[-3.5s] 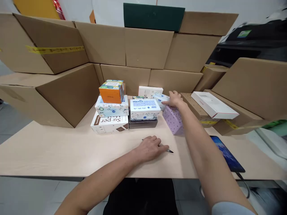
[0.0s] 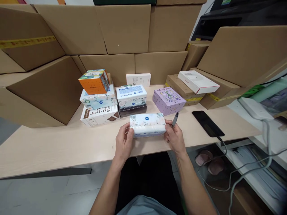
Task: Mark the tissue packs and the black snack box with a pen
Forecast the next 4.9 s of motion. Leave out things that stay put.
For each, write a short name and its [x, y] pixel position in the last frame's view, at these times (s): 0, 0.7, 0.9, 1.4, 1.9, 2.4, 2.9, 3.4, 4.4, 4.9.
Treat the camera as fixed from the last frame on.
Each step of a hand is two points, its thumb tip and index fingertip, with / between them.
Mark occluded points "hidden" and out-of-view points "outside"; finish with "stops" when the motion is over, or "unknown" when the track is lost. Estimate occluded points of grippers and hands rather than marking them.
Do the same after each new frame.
white and blue Manhua tissue pack: [148, 125] [149, 129] [147, 129] [146, 129] [145, 124] [145, 124] [145, 124] [146, 126] [146, 135] [146, 135]
black and grey pen: [174, 121] [178, 123] [174, 124] [178, 126] [178, 125] [188, 125] [186, 127] [179, 115] [171, 120] [168, 120]
left hand: [132, 128]/[132, 123] [132, 133]/[132, 122] [134, 132]/[133, 122] [133, 138]/[129, 125] [134, 137]/[135, 129] [140, 137]/[143, 129] [138, 135]/[143, 128] [137, 148]/[142, 142] [140, 145]/[143, 139] [144, 145]/[145, 138]
right hand: [166, 125]/[163, 123] [169, 124]/[165, 125] [162, 127]/[162, 123] [163, 130]/[164, 125] [174, 125]/[164, 121] [210, 126]/[185, 113] [176, 122]/[175, 118] [172, 109]/[170, 109] [158, 120]/[158, 123] [157, 120]/[156, 124]

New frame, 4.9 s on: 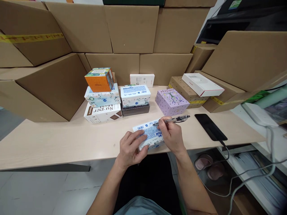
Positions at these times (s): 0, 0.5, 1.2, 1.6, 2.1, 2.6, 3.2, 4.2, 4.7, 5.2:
white and blue Manhua tissue pack: [149, 134] [153, 132] [151, 127] [151, 128] [151, 128] [151, 128] [151, 128] [149, 128] [177, 90] [178, 91]
black and grey pen: [172, 121] [197, 117] [170, 135] stops
black smartphone: [210, 127] [210, 127] [210, 127] [208, 125] [194, 121] [188, 122] [197, 121] [206, 126] stops
left hand: [146, 144]/[148, 137] [147, 141]/[146, 135] [143, 137]/[144, 132] [143, 137]/[144, 132] [143, 137]/[144, 132] [143, 137]/[145, 132] [143, 137]/[144, 132] [135, 136]/[133, 127] [134, 133]/[132, 125] [134, 134]/[134, 126]
right hand: [160, 120]/[159, 124] [186, 113]/[179, 117] [178, 124]/[183, 123] [200, 124]/[212, 124] [188, 127]/[203, 113] [182, 128]/[198, 111] [192, 126]/[208, 112] [158, 137]/[157, 119] [176, 96]/[193, 87] [141, 100]/[142, 81]

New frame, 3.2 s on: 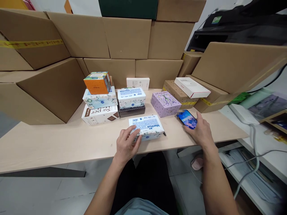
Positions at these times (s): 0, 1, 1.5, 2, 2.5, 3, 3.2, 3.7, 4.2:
white and blue Manhua tissue pack: [147, 127] [145, 127] [169, 93] stops
white and blue Manhua tissue pack: [131, 97] [131, 97] [131, 97] [131, 97] [134, 103] [132, 126] [132, 125] [134, 123] [134, 124]
black smartphone: [188, 120] [196, 124] stops
left hand: [139, 136]/[140, 131] [132, 135]/[130, 127] [131, 133]/[128, 125] [131, 133]/[131, 126] [125, 131]/[119, 123] [117, 127]/[115, 121] [120, 127]/[117, 121] [119, 131]/[115, 122] [114, 130]/[118, 122]
right hand: [184, 125]/[198, 112] [153, 135]/[151, 118] [169, 97]/[184, 90] [137, 101]/[137, 84] [140, 111]/[139, 94] [149, 123]/[147, 117] [146, 124]/[142, 122] [151, 127]/[149, 121] [151, 126]/[147, 120]

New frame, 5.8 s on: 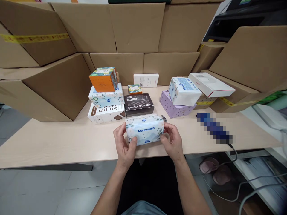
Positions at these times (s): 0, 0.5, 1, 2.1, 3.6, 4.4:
black and grey pen: [165, 119] [168, 124] [169, 124] [168, 119] [171, 129] [172, 133]
left hand: [134, 137]/[124, 123] [138, 140]/[136, 134] [141, 138]/[140, 132] [145, 138]/[145, 132] stops
right hand: [161, 134]/[162, 126] [172, 124]/[173, 122] [170, 125]/[170, 128] [153, 120]/[153, 121] [166, 129]/[168, 131] [202, 127]/[216, 125]

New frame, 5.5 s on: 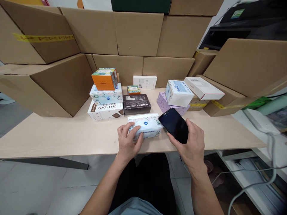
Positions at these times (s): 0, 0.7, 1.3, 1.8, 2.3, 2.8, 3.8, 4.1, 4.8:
white and blue Manhua tissue pack: [145, 125] [144, 126] [144, 126] [145, 126] [145, 126] [145, 125] [143, 126] [160, 115] [214, 80]
black smartphone: [174, 125] [161, 127] [160, 128] [175, 125] [195, 123] [200, 123] [204, 127] stops
left hand: [140, 133]/[140, 127] [140, 133]/[140, 128] [141, 133]/[140, 128] [140, 133]/[140, 128] [140, 133]/[140, 128] [140, 133]/[140, 127] [132, 133]/[127, 124] [131, 130]/[127, 123] [132, 130]/[131, 124]
right hand: [169, 132]/[187, 118] [159, 134]/[174, 119] [158, 135]/[173, 117] [169, 132]/[189, 115] [186, 128]/[211, 113] [194, 125]/[210, 116] [152, 134]/[152, 116] unknown

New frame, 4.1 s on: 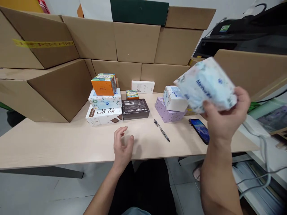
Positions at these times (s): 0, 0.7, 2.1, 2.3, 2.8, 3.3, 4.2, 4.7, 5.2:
white and blue Manhua tissue pack: [159, 120] [209, 87] stops
black snack box: [135, 109] [134, 109] [139, 124] [139, 124] [143, 126] [142, 131] [140, 131] [140, 132] [143, 131]
left hand: [130, 136]/[127, 128] [132, 136]/[130, 129] [126, 135]/[120, 123] [126, 136]/[118, 123] [126, 139]/[123, 124] [117, 132]/[122, 130] [123, 133]/[121, 126] [124, 136]/[120, 127] [126, 135]/[125, 125]

